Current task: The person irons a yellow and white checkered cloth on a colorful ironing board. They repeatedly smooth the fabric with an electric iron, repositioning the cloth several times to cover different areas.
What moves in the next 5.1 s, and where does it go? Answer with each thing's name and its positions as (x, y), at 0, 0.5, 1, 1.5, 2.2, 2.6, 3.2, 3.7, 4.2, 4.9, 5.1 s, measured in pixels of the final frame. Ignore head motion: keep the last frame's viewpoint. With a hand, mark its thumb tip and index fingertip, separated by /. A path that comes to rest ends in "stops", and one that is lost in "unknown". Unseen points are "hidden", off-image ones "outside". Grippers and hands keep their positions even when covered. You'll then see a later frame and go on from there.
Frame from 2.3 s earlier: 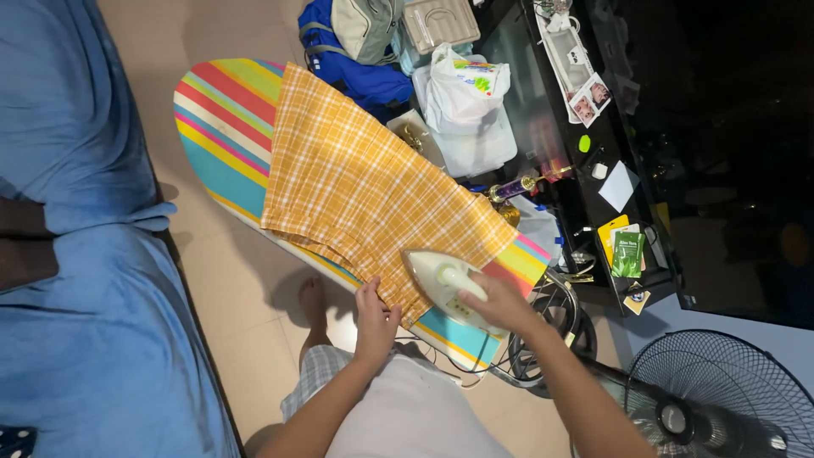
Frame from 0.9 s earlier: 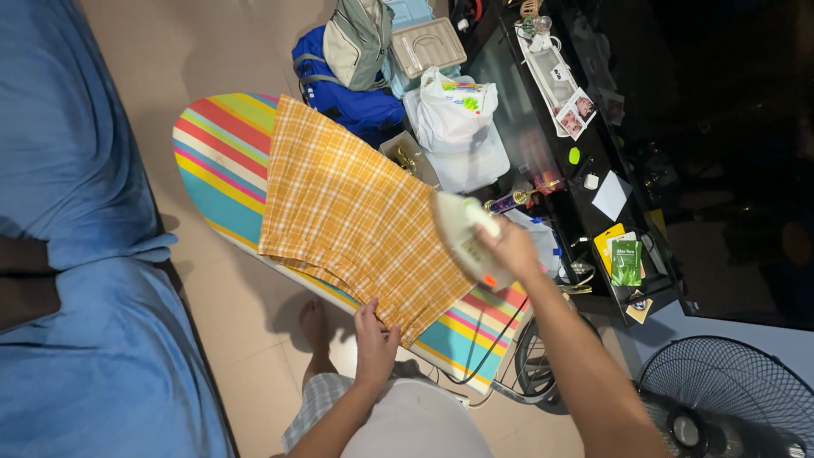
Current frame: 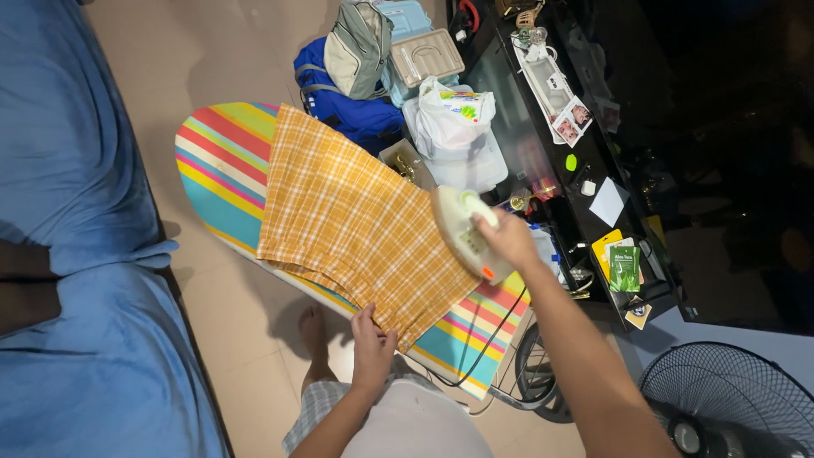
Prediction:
white electric iron: (471, 234) (438, 234) (402, 284) (478, 250) (495, 258) (487, 311) (476, 323) (542, 387) (534, 383) (525, 371) (525, 371)
yellow and white checkered cloth: (356, 226) (354, 227) (356, 221) (356, 228) (359, 227) (366, 219) (353, 230) (359, 249) (352, 247) (351, 224) (351, 222)
left hand: (394, 330)/(372, 302) (393, 330)/(372, 303) (392, 331)/(371, 303) (393, 331)/(371, 304) (394, 334)/(376, 305) (388, 324)/(385, 318) (378, 321)/(373, 316) (351, 352)/(361, 334) (257, 243)/(229, 234) (262, 237)/(262, 233) (263, 239)/(264, 235)
right hand: (472, 221)/(480, 222) (439, 219)/(443, 226) (406, 285)/(413, 274) (483, 231)/(485, 245) (506, 246)/(507, 254) (503, 304)/(495, 307) (489, 319)/(491, 319) (568, 385)/(552, 393) (551, 381)/(548, 391) (395, 321)/(403, 339) (386, 313)/(386, 329)

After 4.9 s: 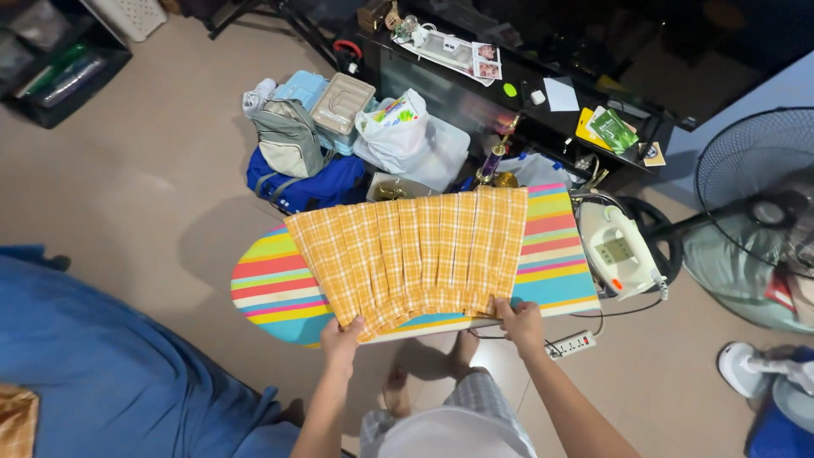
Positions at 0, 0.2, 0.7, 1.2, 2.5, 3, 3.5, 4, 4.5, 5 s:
white electric iron: (618, 251) (618, 251) (618, 251) (618, 251) (618, 251) (618, 251) (618, 251) (618, 251) (595, 270) (502, 273)
yellow and white checkered cloth: (411, 258) (409, 257) (409, 265) (408, 299) (404, 272) stops
left hand: (360, 318)/(357, 316) (363, 319)/(359, 316) (364, 331)/(361, 327) (370, 408)/(369, 404) (374, 402)/(363, 399) (506, 356)/(499, 326) (527, 318)/(492, 293) (449, 330)/(419, 314) (444, 335)/(428, 307) (437, 322)/(399, 292)
right hand: (500, 298)/(514, 307) (489, 298)/(497, 310) (492, 310)/(496, 313) (505, 393)/(505, 393) (515, 384)/(520, 377) (576, 270)/(572, 254) (499, 220)/(482, 199) (624, 244)/(646, 227) (605, 274)/(613, 278) (513, 274)/(530, 274)

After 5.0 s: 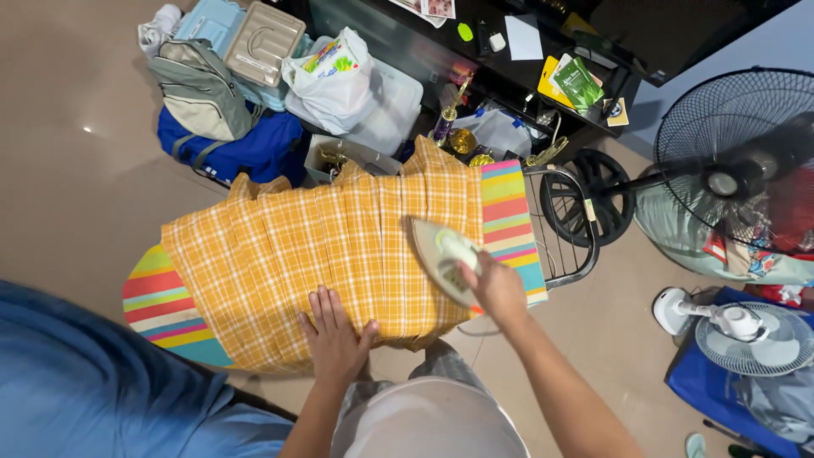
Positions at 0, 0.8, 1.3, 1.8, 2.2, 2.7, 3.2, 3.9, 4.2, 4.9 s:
white electric iron: (448, 261) (463, 290) (471, 220) (458, 227) (455, 285) (433, 207) (442, 311) (448, 274) (431, 283) (428, 287)
yellow and white checkered cloth: (331, 262) (331, 262) (331, 262) (331, 262) (331, 262) (331, 262) (331, 262) (351, 259) (366, 257) (364, 256)
left hand: (375, 323)/(330, 294) (431, 351)/(430, 323) (425, 348)/(430, 320) (428, 351)/(432, 320) (424, 358)/(426, 330) (398, 347)/(367, 313) (350, 356)/(327, 339) (363, 166)/(357, 180) (408, 164)/(405, 174) (403, 174)/(397, 173)
right hand: (459, 266)/(478, 261) (479, 301)/(493, 292) (480, 211)/(489, 217) (467, 223)/(483, 223) (467, 294)/(472, 265) (432, 194)/(447, 199) (453, 326)/(461, 301) (453, 282)/(470, 282) (436, 296)/(449, 293) (431, 301)/(444, 301)

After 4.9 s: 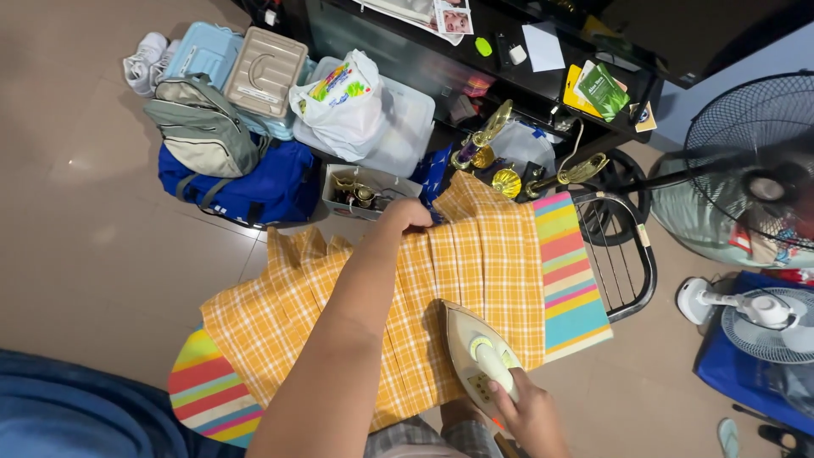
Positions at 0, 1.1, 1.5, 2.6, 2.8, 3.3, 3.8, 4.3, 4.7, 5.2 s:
white electric iron: (482, 361) (470, 341) (448, 308) (465, 376) (477, 423) (411, 301) (396, 388) (372, 378) (356, 369) (377, 412)
yellow and white checkered cloth: (392, 312) (393, 317) (399, 360) stops
left hand: (429, 225)/(419, 221) (396, 162)/(385, 142) (340, 373)/(329, 356) (332, 421)/(273, 414) (333, 420)/(272, 413) (339, 411)/(280, 404) (333, 411)/(276, 403) (335, 412)/(278, 403) (335, 412)/(277, 405) outside/(346, 428)
right hand: (493, 383)/(503, 376) (480, 356)/(496, 351) (454, 301)/(466, 302) (477, 387)/(478, 353) (493, 449)/(495, 408) (410, 292)/(423, 281) (410, 401)/(419, 361) (381, 390)/(389, 361) (362, 379)/(381, 349) (388, 428)/(392, 386)

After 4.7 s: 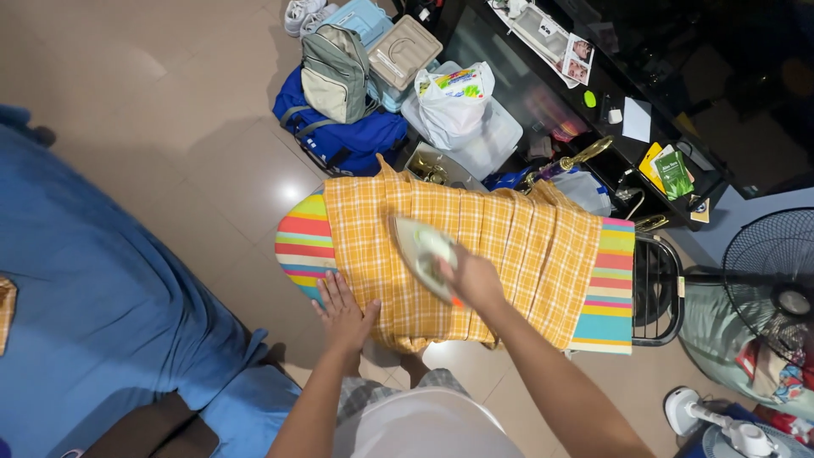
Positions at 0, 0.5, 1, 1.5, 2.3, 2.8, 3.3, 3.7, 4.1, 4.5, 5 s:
white electric iron: (427, 257) (434, 292) (404, 230) (418, 324) (385, 234) (386, 306) (356, 214) (376, 268) (366, 241) (370, 224) (364, 240)
left hand: (377, 301)/(334, 275) (398, 359)/(370, 327) (403, 376)/(406, 372) (406, 384)/(409, 381) (405, 381)/(409, 372) (404, 378)/(409, 375) (407, 377)/(410, 378) stops
right hand: (434, 262)/(449, 253) (443, 300)/(450, 281) (408, 226)/(426, 221) (426, 329)/(438, 305) (387, 225)/(403, 225) (397, 317)/(408, 292) (351, 200)/(368, 203) (381, 267)/(396, 253) (364, 234)/(381, 232) (365, 210)/(386, 217) (362, 231)/(379, 231)

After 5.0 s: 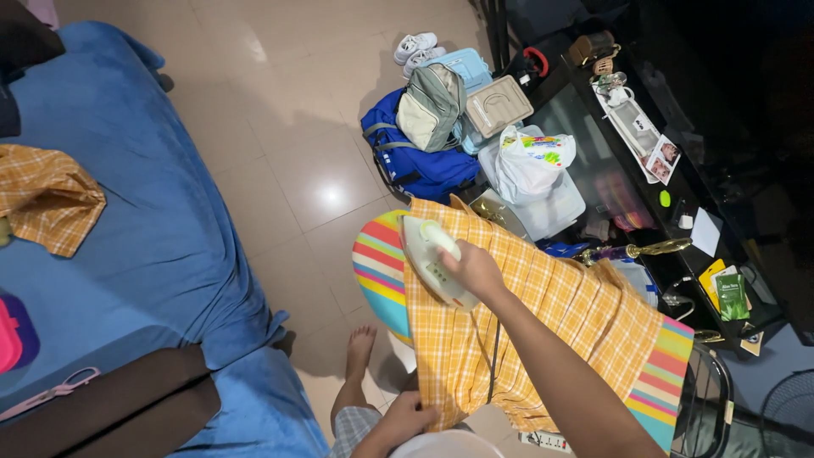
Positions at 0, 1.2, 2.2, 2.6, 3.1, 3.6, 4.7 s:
white electric iron: (436, 260) (464, 340) (449, 318) (446, 316) (446, 243) (486, 373) (533, 385)
yellow and white checkered cloth: (521, 313) (524, 313) (518, 322) (513, 321) (516, 327) (506, 323) (482, 322)
left hand: (438, 408)/(440, 407) (434, 411)/(436, 408) (428, 414)/(431, 402) (427, 411)/(430, 416) (434, 408)/(438, 406) (430, 419)/(434, 403) (413, 414)/(414, 406)
right hand: (439, 251)/(450, 256) (481, 355)/(488, 345) (456, 327)/(456, 311) (449, 330)/(462, 311) (447, 230)/(456, 233) (497, 387)/(509, 375) (542, 405)/(552, 398)

